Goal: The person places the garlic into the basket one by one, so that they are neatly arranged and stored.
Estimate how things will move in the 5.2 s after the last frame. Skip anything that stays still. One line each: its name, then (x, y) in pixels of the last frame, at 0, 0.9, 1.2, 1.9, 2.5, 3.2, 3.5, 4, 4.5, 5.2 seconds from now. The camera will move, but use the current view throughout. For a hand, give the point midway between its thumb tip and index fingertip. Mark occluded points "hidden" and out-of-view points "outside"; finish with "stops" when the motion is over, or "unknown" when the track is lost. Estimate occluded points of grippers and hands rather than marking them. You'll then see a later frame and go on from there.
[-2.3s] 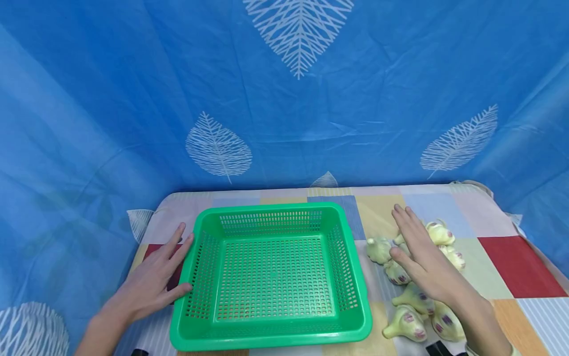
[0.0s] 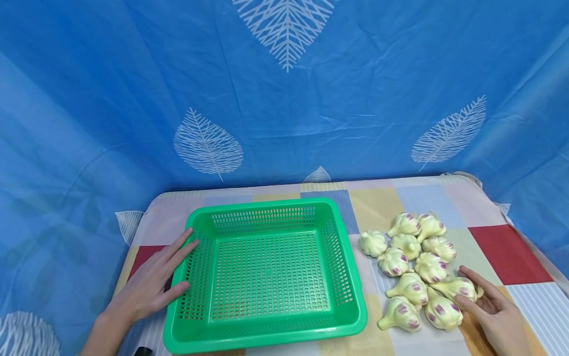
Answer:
garlic bulb with purple streaks: (461, 291) (465, 291) (474, 286) (427, 248) (379, 227) (323, 218) (309, 222) (284, 223) (260, 236) (230, 246)
right hand: (463, 281) (462, 283) (471, 277) (429, 243) (375, 223) (318, 217) (303, 223) (276, 225) (253, 245) (226, 256)

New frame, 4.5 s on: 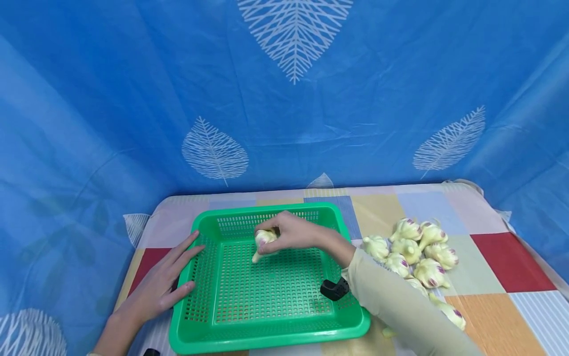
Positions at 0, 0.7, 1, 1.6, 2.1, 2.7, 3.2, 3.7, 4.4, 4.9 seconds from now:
garlic bulb with purple streaks: (265, 240) (236, 249) (229, 250) (224, 250) (232, 252) stops
right hand: (258, 249) (231, 259) (222, 256) (222, 253) (221, 251) (236, 250) (267, 248) (301, 247) (353, 247) (396, 253)

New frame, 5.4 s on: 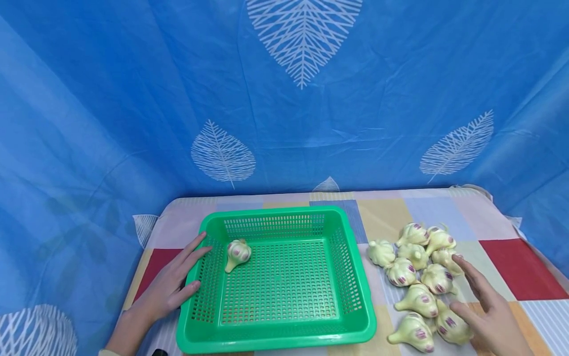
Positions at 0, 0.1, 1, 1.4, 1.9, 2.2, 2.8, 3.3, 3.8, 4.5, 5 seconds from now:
garlic bulb with purple streaks: (453, 326) (453, 326) (453, 326) (453, 324) (454, 322) (455, 322) (471, 314) (443, 291) (406, 272) (359, 244) (326, 237)

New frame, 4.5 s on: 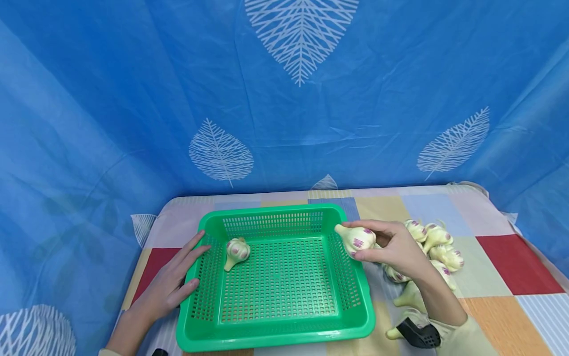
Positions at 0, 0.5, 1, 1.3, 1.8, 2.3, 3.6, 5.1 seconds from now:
garlic bulb with purple streaks: (358, 240) (325, 234) (289, 237) (272, 239) (262, 244) (255, 251) (254, 243) (254, 243)
right hand: (353, 240) (318, 238) (279, 244) (263, 246) (257, 254) (251, 258) (247, 254) (358, 241)

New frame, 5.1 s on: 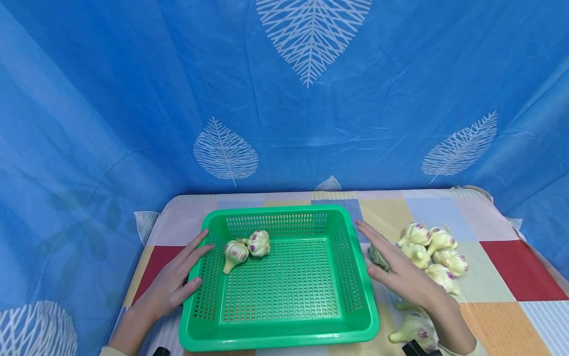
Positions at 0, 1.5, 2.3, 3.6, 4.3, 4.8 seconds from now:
garlic bulb with purple streaks: (452, 261) (452, 261) (452, 261) (457, 262) (469, 266) (483, 262)
right hand: (364, 244) (478, 309) (476, 279) (449, 255) (464, 258) (475, 253)

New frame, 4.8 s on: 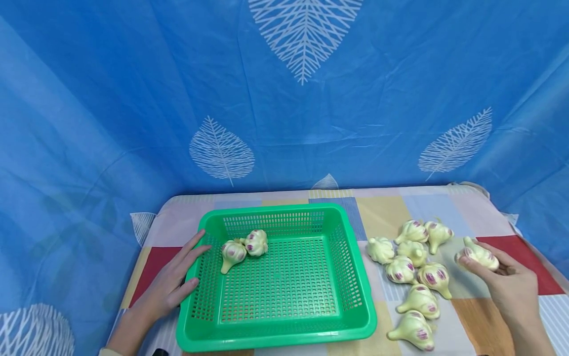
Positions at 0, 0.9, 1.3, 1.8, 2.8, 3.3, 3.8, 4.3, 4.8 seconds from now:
garlic bulb with purple streaks: (478, 257) (446, 237) (400, 235) (356, 235) (286, 240) (277, 247) (274, 250) (279, 248) (279, 248)
right hand: (472, 249) (440, 232) (395, 232) (349, 233) (280, 246) (273, 253) (272, 259) (271, 252) (274, 244)

